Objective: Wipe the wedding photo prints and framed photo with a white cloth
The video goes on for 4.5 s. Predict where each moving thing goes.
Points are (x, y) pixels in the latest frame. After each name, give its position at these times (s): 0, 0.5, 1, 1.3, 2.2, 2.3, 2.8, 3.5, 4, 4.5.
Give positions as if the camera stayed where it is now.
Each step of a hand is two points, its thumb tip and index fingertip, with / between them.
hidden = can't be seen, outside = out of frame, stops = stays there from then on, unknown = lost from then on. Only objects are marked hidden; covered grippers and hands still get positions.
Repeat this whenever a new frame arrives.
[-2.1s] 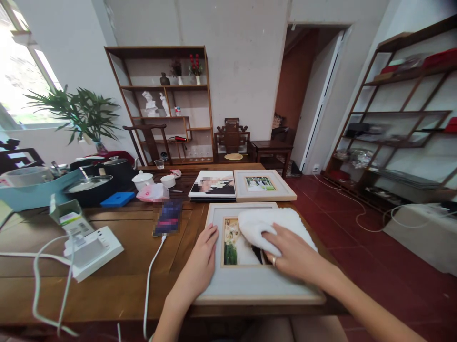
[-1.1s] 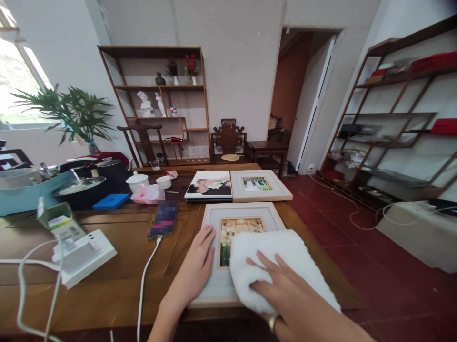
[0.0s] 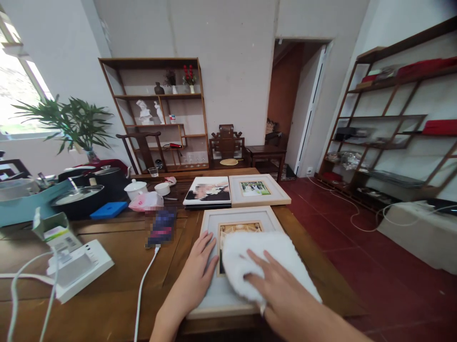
fluffy white cloth: (266, 266) (259, 215) (267, 270) (265, 231) (259, 272) (257, 251) (244, 214) (267, 211) (226, 212) (279, 211)
right hand: (260, 296)/(241, 281) (255, 235)/(239, 226) (274, 312)/(241, 294) (259, 241)/(247, 229) (279, 320)/(236, 303) (272, 284)/(238, 270) (245, 231)/(230, 230) (265, 208)/(258, 205) (233, 230)/(222, 235) (286, 229)/(270, 230)

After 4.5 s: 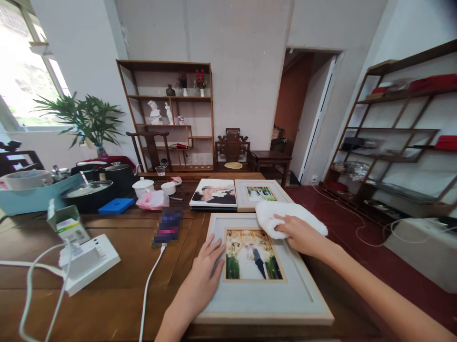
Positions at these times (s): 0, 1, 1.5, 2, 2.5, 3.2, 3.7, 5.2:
fluffy white cloth: (288, 219) (304, 251) (290, 225) (310, 286) (280, 216) (283, 272) (269, 225) (251, 264)
left hand: (223, 260)/(230, 246) (223, 259)/(227, 244) (223, 259)/(227, 244) (221, 256)/(225, 244) (222, 257)/(226, 245) (223, 257)/(227, 244) (223, 258)/(228, 245) (221, 251)/(223, 233)
right hand: (295, 237)/(278, 236) (306, 282)/(279, 273) (291, 246)/(270, 239) (313, 325)/(278, 309) (276, 235)/(259, 225) (283, 310)/(254, 291) (266, 250)/(248, 240) (249, 305)/(230, 296)

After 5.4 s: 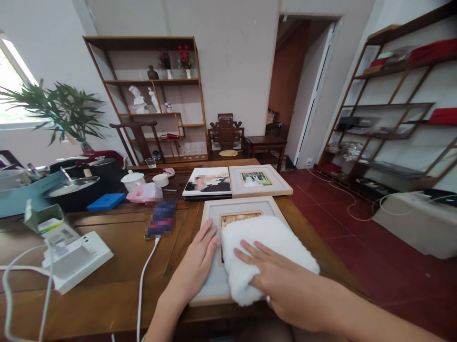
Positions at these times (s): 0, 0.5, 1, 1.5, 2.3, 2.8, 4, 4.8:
fluffy white cloth: (264, 253) (301, 252) (258, 173) (266, 200) (283, 221) (284, 219) (277, 204) (291, 236)
right hand: (274, 292)/(248, 286) (320, 295)/(297, 296) (258, 196)/(241, 192) (280, 214)/(262, 217) (295, 249)/(268, 240) (285, 243)/(264, 229) (280, 226)/(259, 215) (294, 257)/(268, 244)

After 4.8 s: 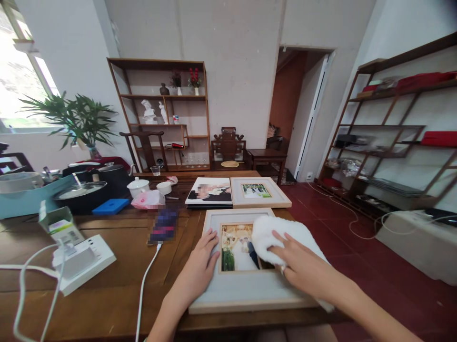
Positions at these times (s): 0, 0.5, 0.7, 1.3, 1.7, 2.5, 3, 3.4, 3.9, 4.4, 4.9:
fluffy white cloth: (289, 247) (281, 231) (298, 266) (273, 219) (276, 241) (262, 214) (277, 277) (257, 224) (274, 279) (262, 227) (257, 260)
right hand: (292, 268)/(267, 254) (279, 252)/(262, 244) (302, 300)/(274, 288) (269, 240)/(251, 227) (278, 270)/(255, 262) (258, 236)/(242, 226) (276, 319)/(252, 314) (258, 248)/(238, 239) (263, 310)/(246, 311) (259, 247)/(241, 235) (250, 288)/(232, 282)

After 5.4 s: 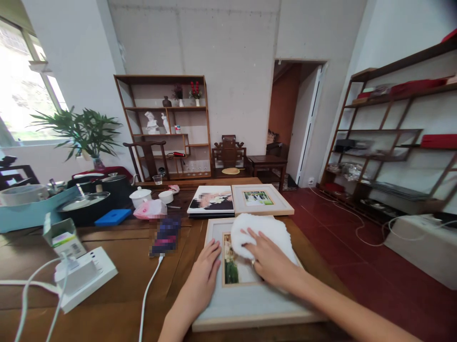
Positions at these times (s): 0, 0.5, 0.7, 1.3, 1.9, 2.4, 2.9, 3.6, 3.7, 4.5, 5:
fluffy white cloth: (262, 238) (240, 245) (245, 263) (297, 270) (283, 210) (230, 225) (281, 219) (282, 241) (288, 256) (277, 236) (291, 263)
left hand: (219, 260)/(225, 248) (216, 255)/(210, 231) (212, 254)/(208, 232) (219, 260)/(218, 238) unknown
right hand: (259, 262)/(240, 248) (228, 275)/(217, 261) (238, 303)/(224, 294) (327, 320)/(291, 319) (283, 218)/(279, 210) (235, 242)/(225, 242) (296, 232)/(281, 233) (289, 267)/(268, 261) (298, 285)/(274, 279) (279, 259)/(261, 250) (294, 296)/(267, 275)

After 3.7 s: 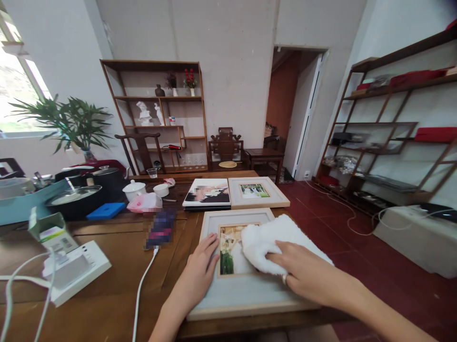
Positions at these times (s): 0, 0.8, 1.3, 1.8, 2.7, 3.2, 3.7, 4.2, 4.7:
fluffy white cloth: (282, 246) (272, 227) (285, 253) (276, 232) (268, 215) (277, 274) (263, 216) (262, 276) (253, 225)
right hand: (291, 274)/(268, 268) (274, 249)/(256, 241) (287, 284)/(262, 265) (276, 252)/(255, 244) (264, 235)/(249, 228) (283, 311)/(253, 296) (257, 236)/(243, 229) (267, 314)/(244, 308) (250, 248)/(236, 243)

